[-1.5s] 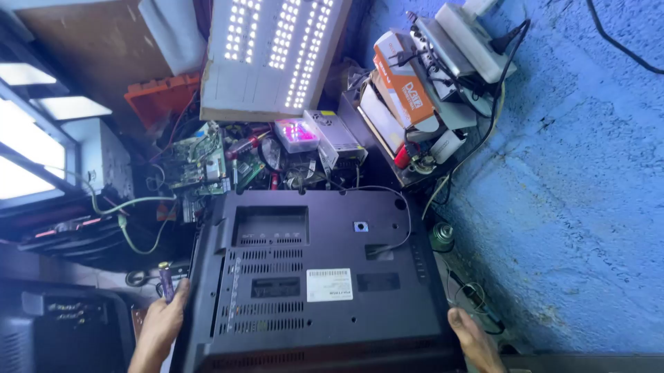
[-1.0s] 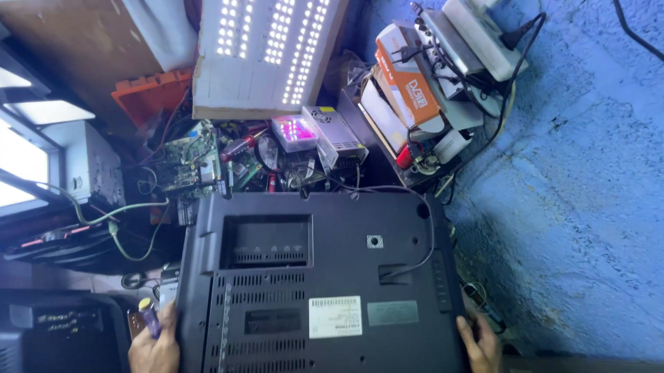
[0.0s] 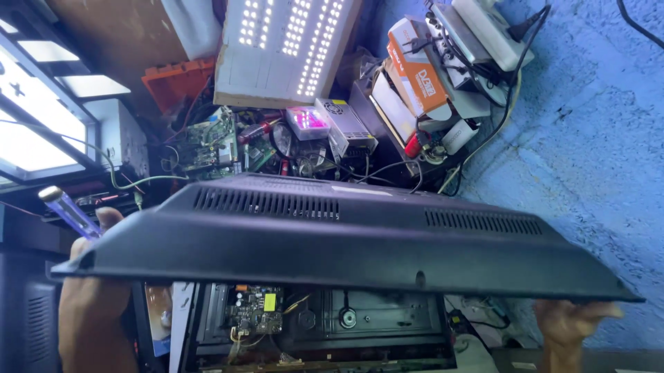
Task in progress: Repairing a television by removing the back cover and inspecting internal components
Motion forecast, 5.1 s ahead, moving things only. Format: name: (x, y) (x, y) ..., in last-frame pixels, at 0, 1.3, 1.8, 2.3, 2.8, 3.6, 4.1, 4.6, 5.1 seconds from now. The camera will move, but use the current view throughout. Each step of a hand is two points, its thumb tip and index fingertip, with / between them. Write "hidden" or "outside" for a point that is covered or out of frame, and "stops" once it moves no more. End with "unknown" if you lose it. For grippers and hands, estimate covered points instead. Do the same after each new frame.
black plastic TV back cover: (337, 236) (351, 162) (341, 147) (339, 137) (343, 138) (342, 137) (341, 137) (341, 138) (345, 143)
purple-handled screwdriver: (73, 214) (344, 238) (228, 201) (215, 190) (215, 196) (209, 194) (207, 199) stops
black power cord: (399, 166) (399, 166) (399, 166) (399, 166) (399, 166) (315, 232) (318, 236) (323, 235) (363, 202)
left hand: (65, 208)/(106, 229) (332, 181)/(339, 158) (208, 169)/(189, 143) (199, 167)/(196, 152) (198, 178)/(208, 176) (194, 181)/(210, 176) (193, 182)/(211, 179) (205, 180)/(211, 180) (216, 203)/(210, 183)
right hand: (547, 278)/(612, 312) (532, 205)/(520, 220) (528, 179)/(517, 200) (507, 192)/(536, 179) (325, 270)/(325, 269) (306, 272)/(309, 281) (310, 270)/(314, 274) (312, 267)/(313, 273) (392, 249)/(399, 241)

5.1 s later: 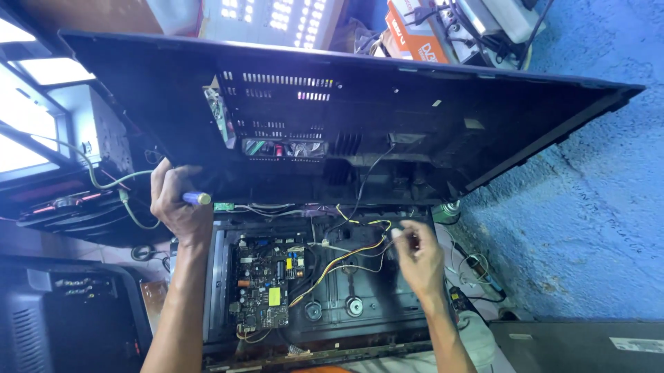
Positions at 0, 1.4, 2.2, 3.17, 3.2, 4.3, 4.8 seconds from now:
purple-handled screwdriver: (196, 198) (191, 195) (195, 196) (195, 193) (195, 194) (177, 205) (190, 231)
black power cord: (363, 186) (346, 231) (351, 175) (344, 158) (344, 157) (573, 252) (573, 252)
left hand: (206, 198)/(197, 174) (182, 188)/(196, 172) (197, 177)/(197, 174) (181, 176)/(200, 173) (180, 177)/(200, 173) (174, 173)/(166, 166) (173, 186)/(172, 180)
right hand: (395, 234)/(401, 225) outside/(282, 341) (366, 162)/(368, 140) (341, 153)/(350, 153) (338, 153)/(348, 150) (397, 135)/(456, 57) (437, 101)/(461, 46)

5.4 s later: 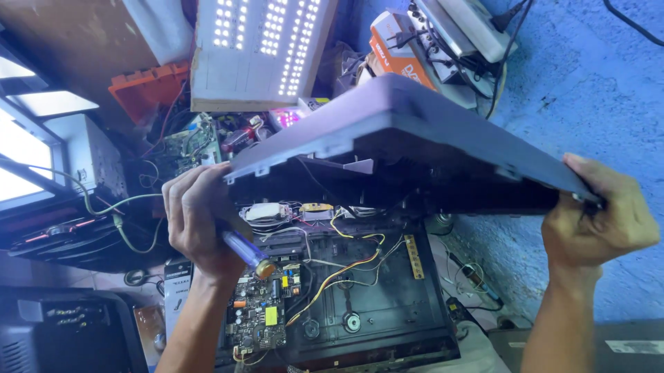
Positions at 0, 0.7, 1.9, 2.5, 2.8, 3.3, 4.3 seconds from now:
black plastic TV back cover: (389, 145) (474, 176) (604, 291) (599, 278) (585, 273) (535, 257) (535, 257)
purple-handled screwdriver: (246, 252) (282, 179) (542, 191) (556, 196) (500, 223) (366, 280) (363, 231)
left hand: (217, 183)/(225, 171) (301, 167)/(296, 171) (524, 183)/(543, 165) (541, 191)/(555, 173) (485, 223)/(497, 210) (373, 295)/(361, 277) (293, 284)/(285, 257)
right hand: (578, 171)/(571, 162) (614, 284)/outside (602, 355)/(606, 363) (584, 343)/(584, 350) (568, 334)/(582, 342) (563, 361)/(585, 366) (369, 211)/(356, 222)

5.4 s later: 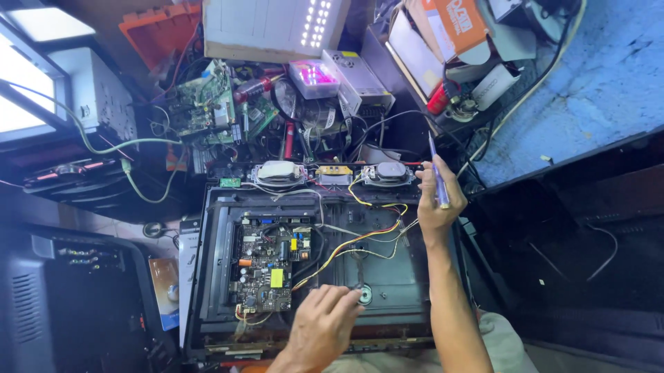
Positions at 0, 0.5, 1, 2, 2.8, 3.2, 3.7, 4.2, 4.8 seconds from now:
purple-handled screwdriver: (439, 184) (449, 190) (437, 197) (423, 175) (427, 174) (451, 202) (382, 269) (366, 268) (348, 270)
wooden-handled brush: hidden hidden hidden (395, 71) (376, 44) (289, 165) (330, 244) (340, 241) (344, 240)
left hand: (361, 306)/(359, 294) (361, 304)/(360, 292) (393, 205)/(391, 199) (418, 90)/(404, 85) (406, 78)/(401, 75) (322, 212)/(326, 205) (350, 300)/(348, 288) (349, 300)/(350, 286) (266, 307)/(264, 299)
right hand: (429, 171)/(436, 156) (438, 176)/(444, 157) (415, 175)/(414, 175) (403, 166)/(406, 155) (408, 165)/(413, 154) (426, 198)/(434, 179) (380, 266)/(372, 242) (374, 285)/(369, 271) (420, 310)/(419, 300)

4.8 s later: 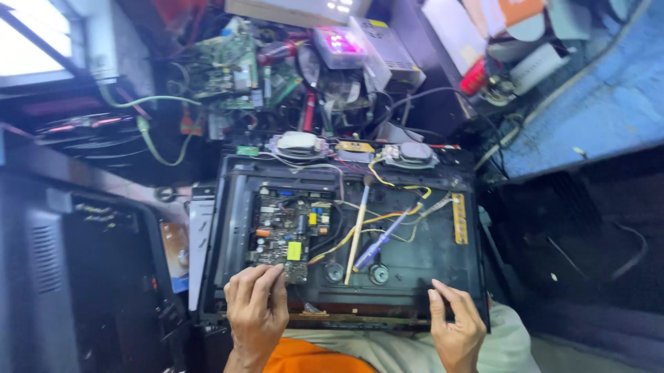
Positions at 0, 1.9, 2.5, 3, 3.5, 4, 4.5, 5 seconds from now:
wooden-handled brush: (357, 232) (357, 232) (357, 232) (357, 232) (357, 232) (357, 232) (357, 232) (364, 211)
left hand: (282, 276)/(280, 267) (198, 287)/(203, 284) (203, 271)/(211, 272) (203, 272)/(209, 276) (205, 273)/(208, 281) (217, 216)/(223, 217) (210, 212)/(206, 207) (376, 220)/(355, 214)
right hand: (435, 291)/(435, 282) (456, 313)/(463, 299) (219, 246)/(221, 238) (214, 253)/(215, 242) (214, 256)/(221, 242) (220, 194)/(227, 196) (222, 194)/(219, 182) (418, 234)/(420, 206)

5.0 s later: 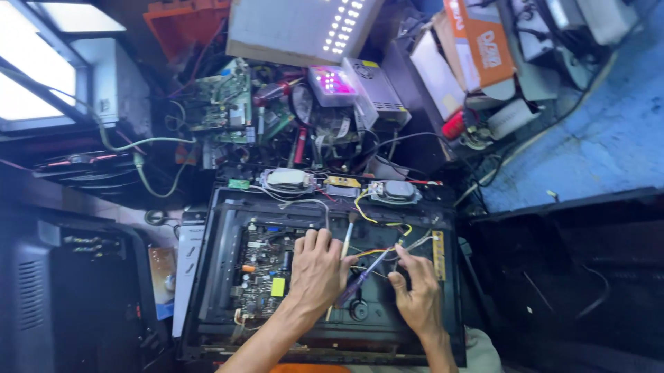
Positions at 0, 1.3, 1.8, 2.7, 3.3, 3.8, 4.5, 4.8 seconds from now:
purple-handled screwdriver: (359, 281) (398, 293) (403, 277) (390, 283) stops
wooden-handled brush: (345, 247) (390, 270) (382, 260) (405, 295) stops
TV chassis with circuit board: (327, 275) (327, 275) (327, 275) (315, 268) (320, 268) (321, 270) (319, 266) (331, 262)
left hand: (355, 259)/(335, 252) (376, 301)/(387, 287) (388, 296)/(392, 279) outside (377, 367)/outside (376, 366)/outside outside (277, 313)/(280, 308)
right hand: (393, 276)/(397, 247) (418, 257)/(417, 243) (432, 261)/(416, 259) (465, 369)/(461, 363) (464, 362)/(457, 363) (463, 359)/(458, 366) (462, 360)/(457, 354) (464, 357)/(464, 356)

